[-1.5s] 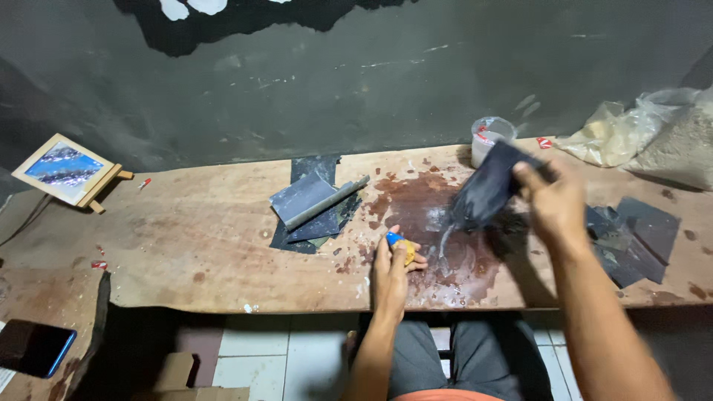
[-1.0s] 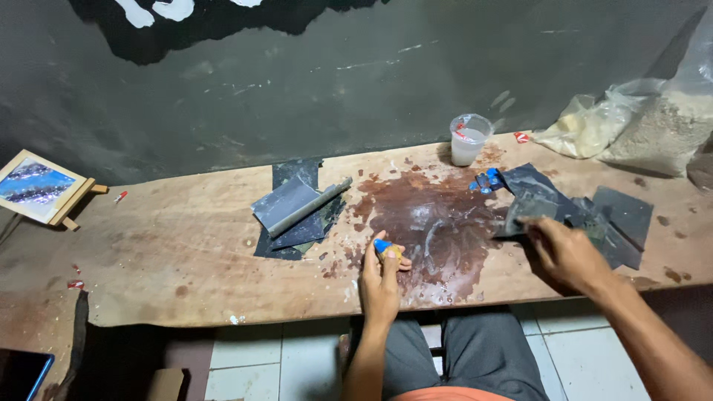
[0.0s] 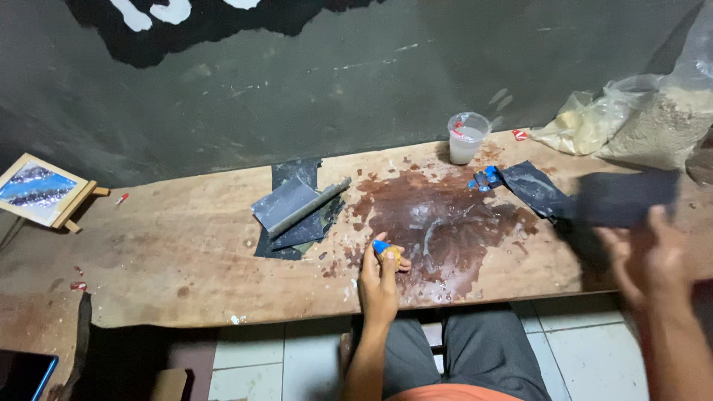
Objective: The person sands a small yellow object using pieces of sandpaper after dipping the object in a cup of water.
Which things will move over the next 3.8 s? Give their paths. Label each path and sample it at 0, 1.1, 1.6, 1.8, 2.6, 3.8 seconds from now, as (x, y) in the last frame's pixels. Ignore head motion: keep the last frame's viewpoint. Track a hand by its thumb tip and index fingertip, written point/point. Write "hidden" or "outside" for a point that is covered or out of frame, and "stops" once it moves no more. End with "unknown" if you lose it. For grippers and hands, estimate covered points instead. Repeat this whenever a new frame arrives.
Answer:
small yellow object with blue tip: (388, 252) (431, 234) (431, 244) (429, 246) (422, 242) (421, 244)
dark sandpaper piece: (624, 199) (462, 237) (451, 245) (441, 244) (439, 236) (439, 237)
left hand: (388, 253)/(385, 236) (436, 234)/(435, 216) (430, 249)/(432, 226) (432, 253)/(427, 233) (424, 243)/(422, 230) (415, 242)/(423, 232)
right hand: (648, 206)/(643, 188) (459, 242)/(457, 233) (449, 254)/(450, 238) (442, 258)/(438, 240) (437, 250)/(440, 261) (442, 259)/(437, 254)

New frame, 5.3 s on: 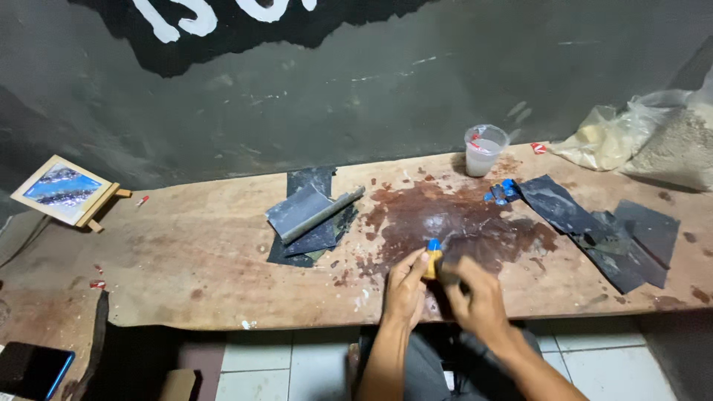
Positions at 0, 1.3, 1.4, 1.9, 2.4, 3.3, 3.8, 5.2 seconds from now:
dark sandpaper piece: (449, 265) (444, 284) (450, 264) (452, 264) (441, 287) (443, 280) (446, 271) (438, 278)
left hand: (428, 253)/(438, 244) (417, 260)/(436, 253) (418, 260)/(436, 253) (419, 261)/(435, 255) (411, 262)/(431, 253) (419, 257)/(439, 251) (428, 250)/(446, 242) (420, 256)/(439, 250)

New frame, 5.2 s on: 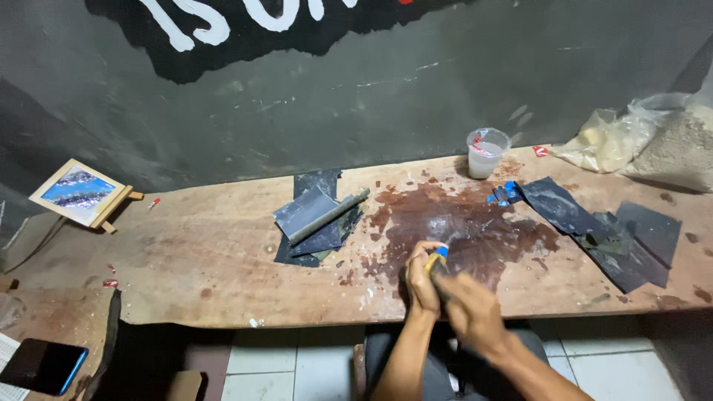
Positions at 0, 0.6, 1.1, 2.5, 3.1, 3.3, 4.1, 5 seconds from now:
small yellow object with blue tip: (436, 260) (434, 266) (438, 256) (430, 262) (431, 264) (438, 262) (429, 249) (419, 275)
dark sandpaper piece: (440, 276) (449, 249) (441, 268) (450, 256) (477, 248) (475, 251) (429, 271) (421, 267)
left hand: (423, 255)/(441, 249) (422, 254)/(437, 249) (422, 254)/(439, 248) (417, 254)/(434, 246) (417, 256)/(432, 246) (422, 252)/(437, 245) (404, 256)/(428, 246) (399, 254)/(425, 241)
right hand: (454, 287)/(441, 269) (456, 271)/(441, 254) (449, 282)/(437, 263) (453, 275)/(446, 266) (494, 252)/(494, 265) (496, 249)/(488, 248) (443, 292)/(429, 260) (435, 289)/(425, 263)

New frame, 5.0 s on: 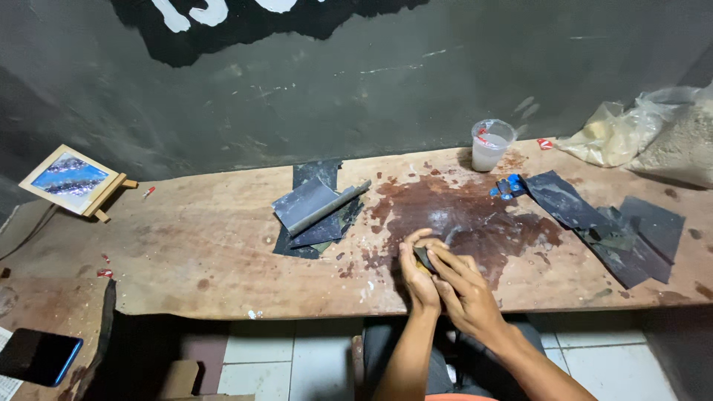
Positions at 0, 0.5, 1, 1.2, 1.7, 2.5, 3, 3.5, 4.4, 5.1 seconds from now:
small yellow object with blue tip: (422, 267) (429, 254) (420, 259) (423, 255) (419, 263) (428, 263) (427, 256) (430, 256) (433, 256) (436, 258)
dark sandpaper piece: (426, 260) (423, 276) (431, 264) (428, 275) (438, 265) (444, 258) (437, 265) (440, 263) (441, 267) (450, 270)
right hand: (439, 282)/(429, 256) (435, 297)/(420, 271) (440, 292)/(424, 263) (445, 300)/(425, 267) (439, 283)/(431, 259) (445, 275)/(432, 255) (436, 273)/(430, 267) (444, 270)/(439, 266) (443, 274)/(438, 273) (443, 266)/(437, 264)

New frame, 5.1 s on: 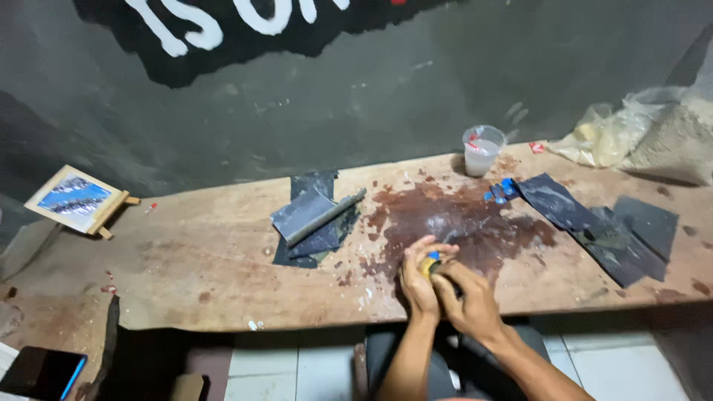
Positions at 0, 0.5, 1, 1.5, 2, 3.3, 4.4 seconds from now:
dark sandpaper piece: (441, 275) (442, 283) (440, 278) (445, 279) (449, 287) (454, 273) (453, 290)
right hand: (434, 272)/(429, 270) (439, 284)/(433, 280) (439, 285)/(434, 282) (441, 282)/(437, 279) (437, 285)/(432, 283) (444, 271)/(439, 270) (440, 286)/(435, 284)

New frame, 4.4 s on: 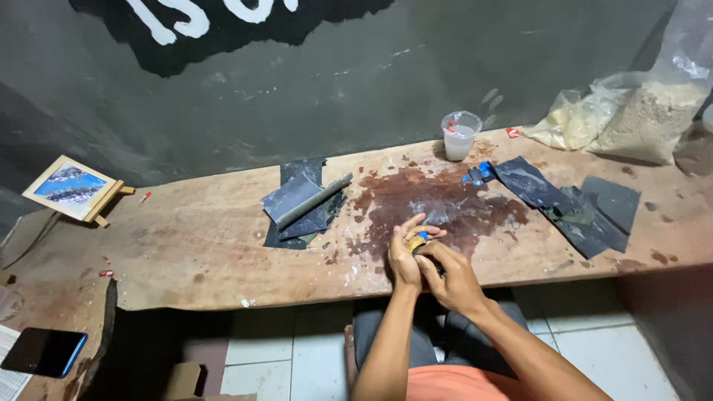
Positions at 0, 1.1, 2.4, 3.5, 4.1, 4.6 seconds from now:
small yellow object with blue tip: (416, 242) (433, 248) (419, 245) stops
dark sandpaper piece: (429, 260) (451, 245) (433, 238) (431, 239) (434, 240) (432, 246)
left hand: (398, 229)/(424, 215) (440, 262)/(430, 225) (424, 259)/(420, 239) (420, 256)/(417, 243) stops
right hand: (417, 256)/(412, 254) (440, 234)/(436, 232) (428, 244)/(425, 242) (424, 241)/(423, 242) (426, 244)/(426, 243) (426, 249)/(426, 249)

